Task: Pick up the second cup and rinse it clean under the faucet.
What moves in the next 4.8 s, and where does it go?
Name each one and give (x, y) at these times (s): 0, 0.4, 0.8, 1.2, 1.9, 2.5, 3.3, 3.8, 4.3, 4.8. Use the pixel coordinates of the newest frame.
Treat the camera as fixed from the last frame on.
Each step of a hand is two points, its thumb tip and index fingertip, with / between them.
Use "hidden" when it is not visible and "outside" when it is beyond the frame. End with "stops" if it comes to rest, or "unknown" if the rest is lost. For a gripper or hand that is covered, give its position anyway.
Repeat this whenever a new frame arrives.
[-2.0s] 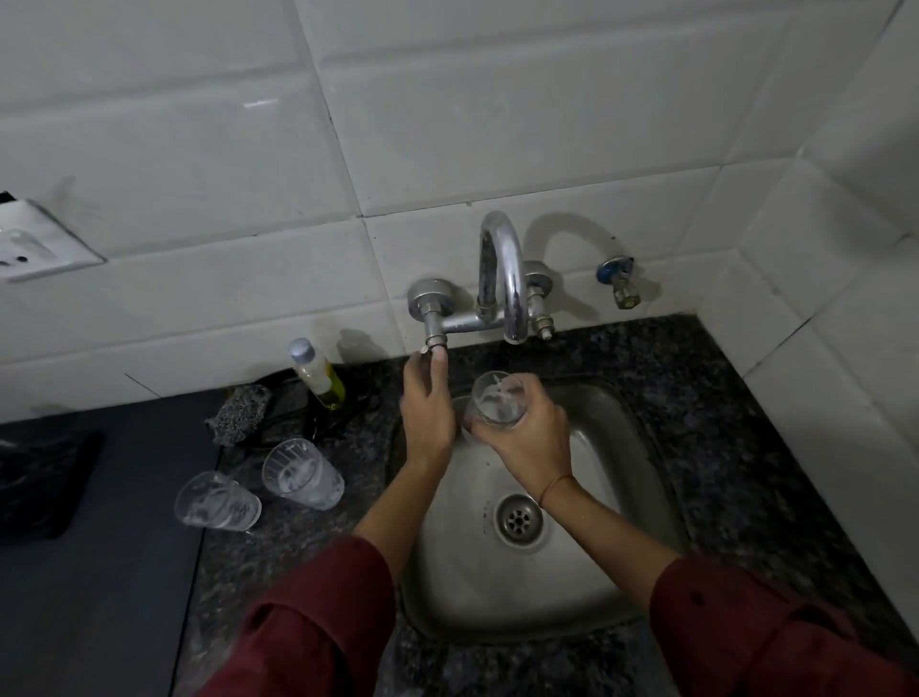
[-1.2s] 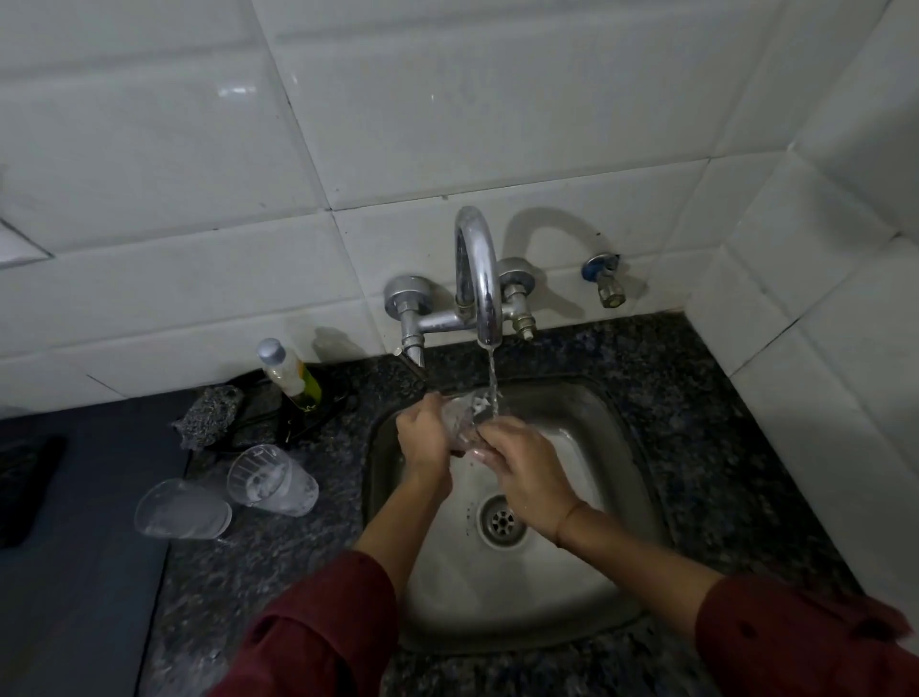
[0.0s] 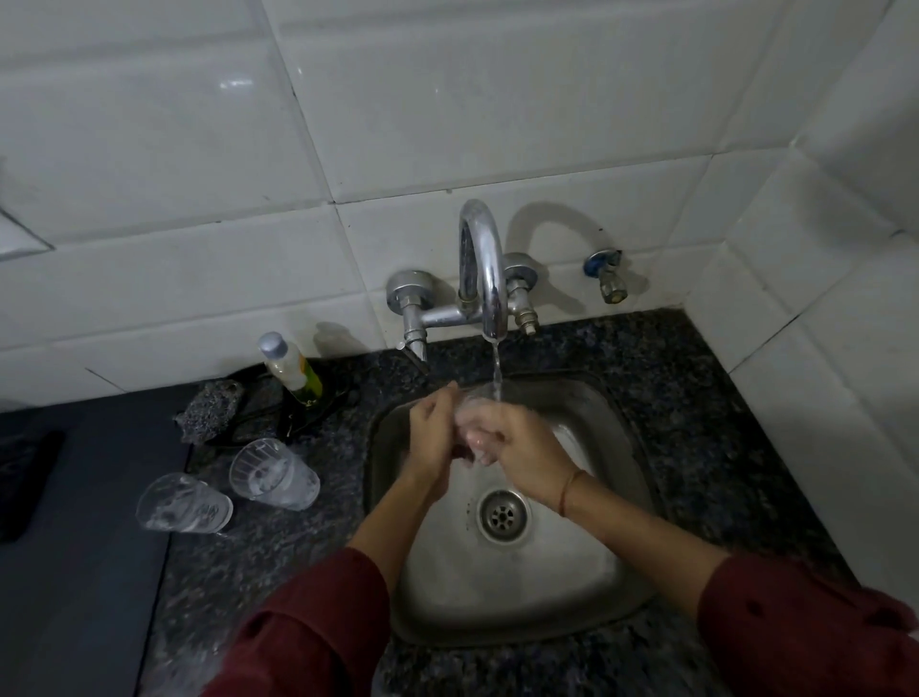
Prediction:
left hand: (458, 388)/(475, 408) (455, 397)/(478, 413) (463, 386)/(477, 412) (454, 391)/(466, 410) (449, 391)/(466, 417) (448, 401)/(463, 424) (444, 395)/(464, 420) (443, 382)/(458, 411) (434, 388)/(450, 418) (460, 388)/(477, 404)
right hand: (475, 432)/(461, 427) (476, 450)/(454, 443) (470, 453)/(459, 442) (469, 446)/(459, 433) (487, 429)/(478, 424) (477, 431)/(474, 426) (494, 455)/(479, 447) (480, 426)/(477, 418) (481, 444)/(473, 442) (479, 432)/(474, 427)

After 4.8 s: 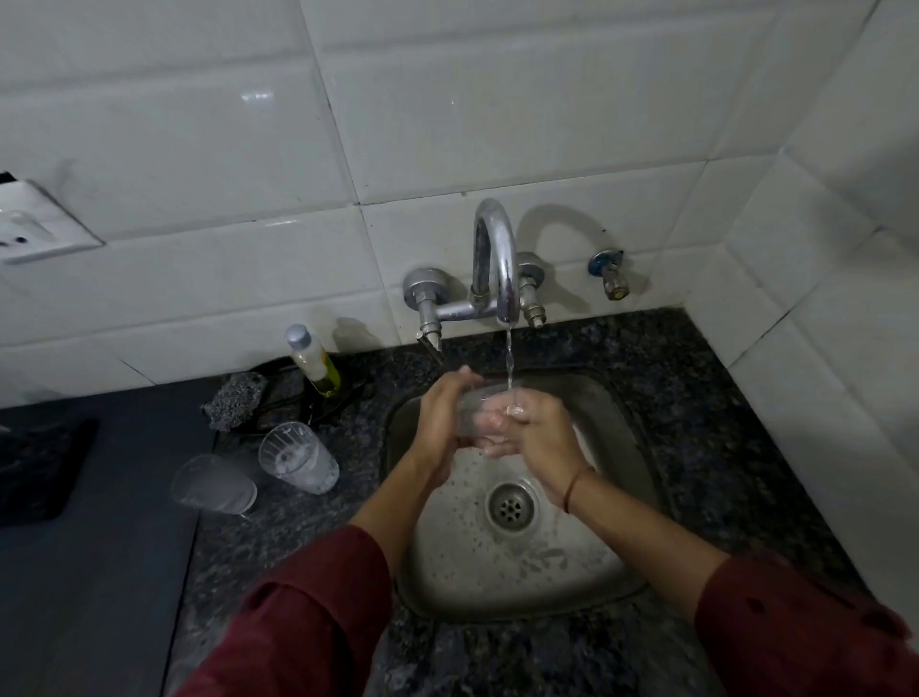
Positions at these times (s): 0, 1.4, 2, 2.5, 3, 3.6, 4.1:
small clear glass cup: (485, 411) (491, 406) (499, 401) (495, 405) (510, 400) (484, 412) (476, 408)
left hand: (473, 375)/(489, 389) (478, 374)/(483, 399) (477, 375)/(491, 396) (476, 381)/(486, 400) (485, 374)/(497, 391) (478, 386)/(492, 409) (467, 396)/(491, 413)
right hand: (491, 414)/(486, 409) (503, 427)/(466, 418) (495, 426)/(478, 418) (495, 424)/(480, 413) (492, 387)/(482, 393) (482, 444)/(474, 442) (474, 427)/(466, 422)

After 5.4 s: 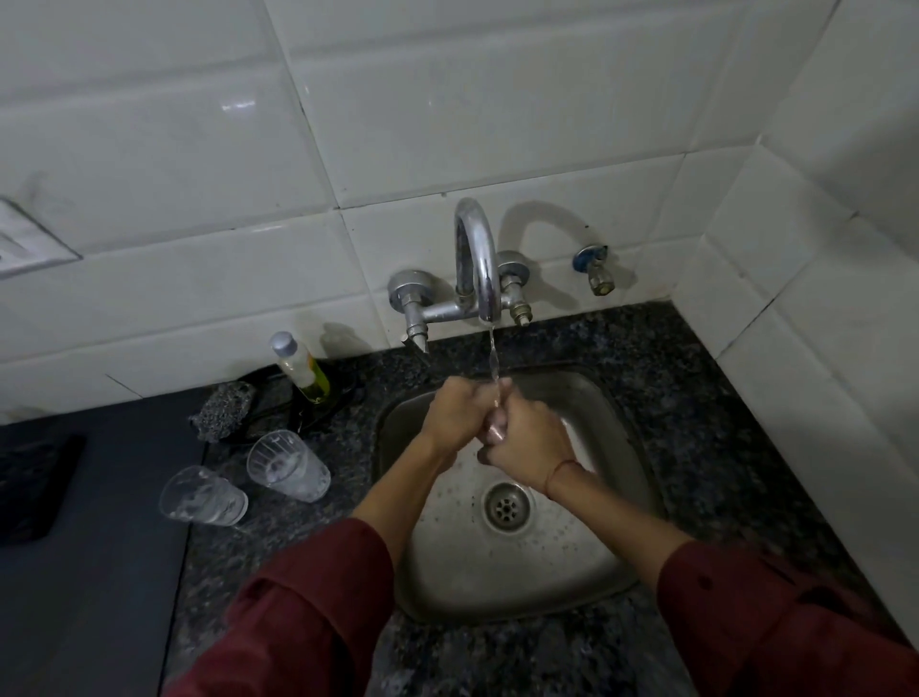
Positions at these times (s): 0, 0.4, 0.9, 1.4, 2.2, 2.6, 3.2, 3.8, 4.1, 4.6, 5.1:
small clear glass cup: (490, 410) (491, 407) (490, 404) (496, 405) (505, 420) (489, 418) (488, 398) (473, 399) (490, 418) (481, 425) (489, 428)
left hand: (505, 379)/(501, 422) (491, 379)/(495, 411) (491, 381)/(488, 417) (530, 421)/(503, 384) (458, 382)/(479, 386) (472, 388)/(493, 389) (462, 396)/(481, 396) (472, 414)/(489, 412) (484, 412)/(517, 421) (442, 383)/(421, 329) (458, 394)/(437, 372)
right hand: (483, 455)/(496, 420) (492, 431)/(501, 402) (479, 446)/(485, 420) (477, 439)/(487, 402) (479, 441)/(515, 398) (495, 391)/(472, 400) (476, 406)/(496, 389) (451, 433)/(459, 407) (465, 404)/(498, 365) (477, 390)/(490, 396) (484, 395)/(470, 410)

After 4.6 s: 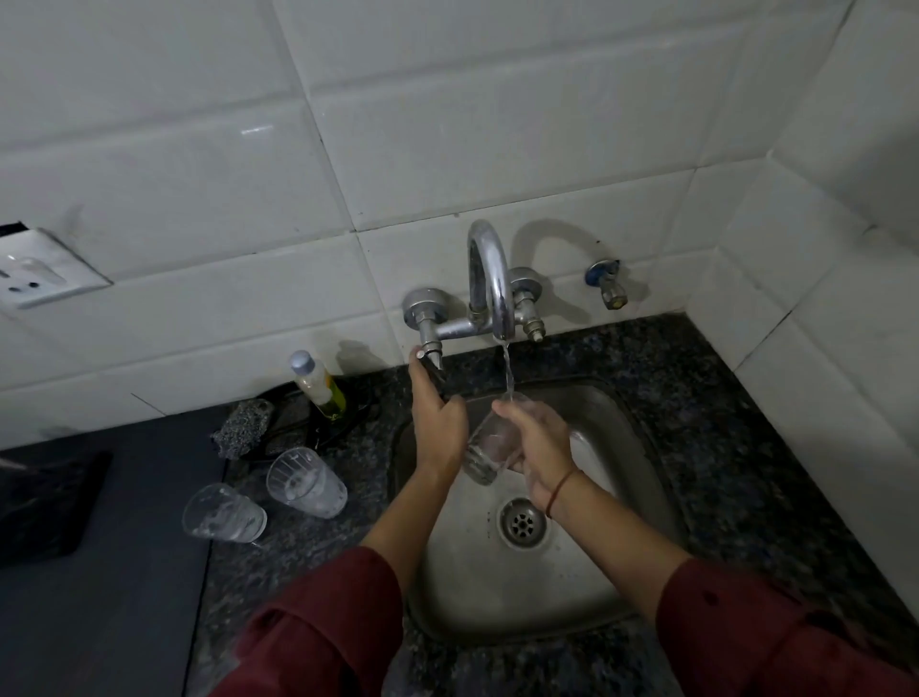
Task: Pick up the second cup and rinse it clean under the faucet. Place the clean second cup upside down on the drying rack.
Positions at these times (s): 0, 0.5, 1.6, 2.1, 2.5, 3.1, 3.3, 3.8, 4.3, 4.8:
small clear glass cup: (497, 441) (506, 444) (506, 419) (534, 441) (535, 464) (425, 500) (324, 527) outside outside outside
left hand: (458, 400)/(436, 347) (473, 411)/(453, 388) (465, 407)/(475, 430) (487, 439)/(489, 437) (479, 458)/(480, 451) (388, 512)/(390, 499) (268, 539)/(275, 526) outside outside outside
right hand: (492, 406)/(506, 412) (500, 411)/(486, 426) (477, 415)/(509, 380) (504, 439)/(533, 397) (507, 458)/(537, 422) (391, 518)/(425, 464) (277, 521)/(326, 484) outside outside outside

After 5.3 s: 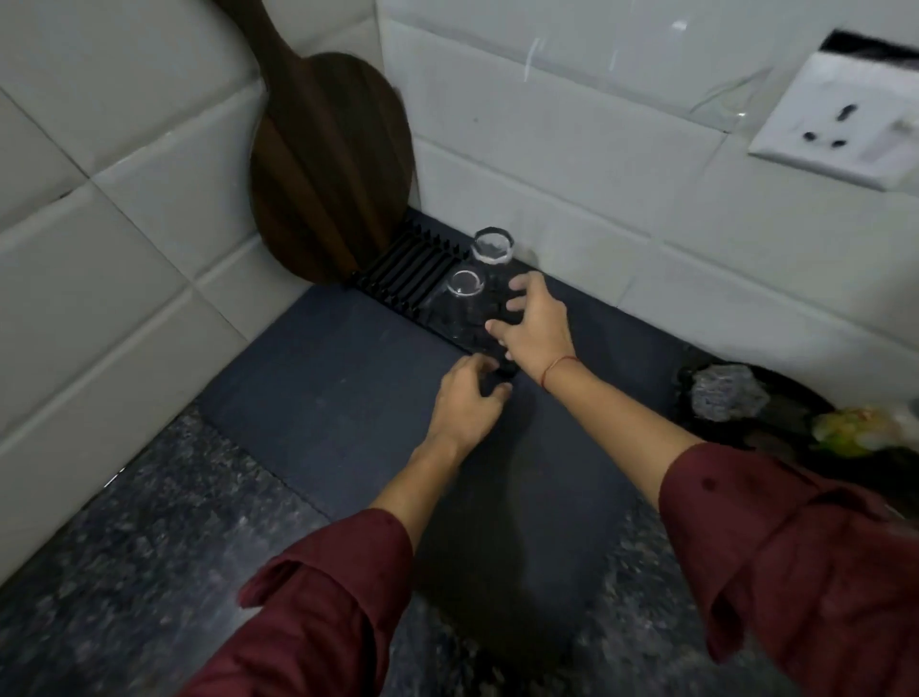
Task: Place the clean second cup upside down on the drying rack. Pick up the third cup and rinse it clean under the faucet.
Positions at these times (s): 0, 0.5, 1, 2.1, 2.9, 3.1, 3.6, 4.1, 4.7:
tall ribbed clear glass cup: hidden hidden (853, 545) outside outside outside outside outside outside
left hand: (506, 384)/(499, 367) (677, 510)/(679, 517) (748, 570)/(736, 559) outside outside outside outside outside outside
right hand: (487, 326)/(506, 293) (825, 497)/(848, 492) (797, 569)/(884, 522) outside outside outside outside outside outside

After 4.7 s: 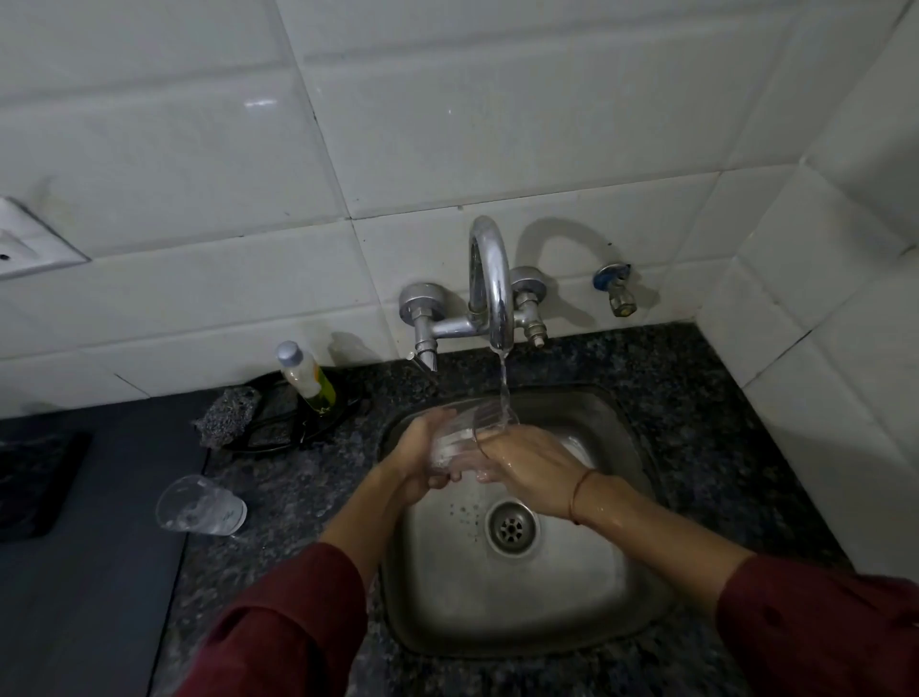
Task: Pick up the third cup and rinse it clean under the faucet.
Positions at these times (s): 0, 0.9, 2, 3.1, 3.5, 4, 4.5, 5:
tall ribbed clear glass cup: (471, 437) (478, 431) (525, 456) (510, 424) (494, 429) (494, 426) (480, 430) (490, 412)
left hand: (453, 411)/(477, 431) (458, 403)/(474, 423) (511, 386)/(535, 411) (487, 384)/(489, 405) (477, 431)/(498, 438) (460, 412)/(477, 424) (463, 397)/(482, 420) (458, 397)/(472, 404)
right hand: (475, 473)/(460, 462) (458, 447)/(443, 448) (534, 438)/(501, 440) (539, 394)/(526, 410) (472, 461)/(482, 384) (478, 459)/(473, 446) (478, 462)/(465, 433) (471, 439)/(454, 415)

